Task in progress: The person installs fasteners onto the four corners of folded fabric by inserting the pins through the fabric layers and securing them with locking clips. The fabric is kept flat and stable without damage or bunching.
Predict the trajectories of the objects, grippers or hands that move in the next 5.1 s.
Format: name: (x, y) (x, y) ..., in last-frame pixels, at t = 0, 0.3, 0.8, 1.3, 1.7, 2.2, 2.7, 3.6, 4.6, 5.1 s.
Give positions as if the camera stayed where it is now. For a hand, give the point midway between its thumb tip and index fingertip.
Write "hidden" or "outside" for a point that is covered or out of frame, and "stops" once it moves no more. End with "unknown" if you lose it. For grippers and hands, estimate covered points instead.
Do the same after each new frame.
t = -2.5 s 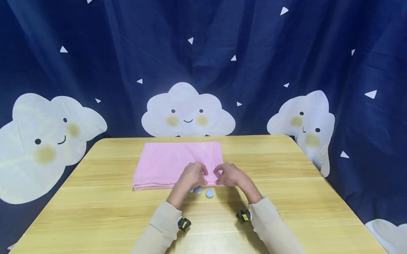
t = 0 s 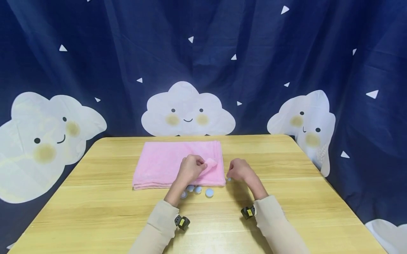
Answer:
small blue fastener pin: (229, 179) hidden hidden hidden (225, 163) (218, 165) (215, 167) stops
right hand: (229, 176) (229, 180) (228, 180) (226, 170) (224, 165) (215, 168) (214, 170) (212, 166) stops

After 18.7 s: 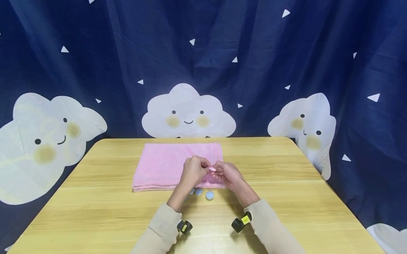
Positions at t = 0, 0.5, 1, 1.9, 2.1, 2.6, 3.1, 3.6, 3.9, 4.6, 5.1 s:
round light-blue locking cap: (210, 195) (210, 195) (209, 197) (209, 196) (208, 185) (205, 159) (207, 160) (206, 160) (208, 160) stops
left hand: (209, 169) (207, 178) (209, 198) (208, 195) (208, 189) (206, 161) (206, 161) (206, 160) stops

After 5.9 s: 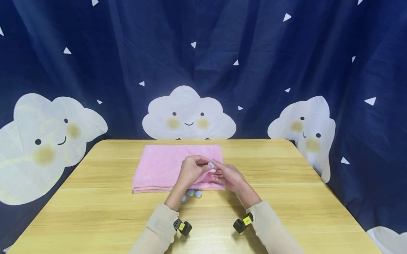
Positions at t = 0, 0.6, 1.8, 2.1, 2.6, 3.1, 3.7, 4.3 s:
small blue fastener pin: hidden hidden hidden (211, 168) (202, 159) (186, 152) (178, 155) (178, 155)
left hand: (210, 165) (210, 166) (209, 169) (205, 167) (197, 160) (179, 157) (175, 157) (207, 171)
right hand: (211, 165) (210, 165) (212, 164) (211, 164) (220, 162) (216, 163) stops

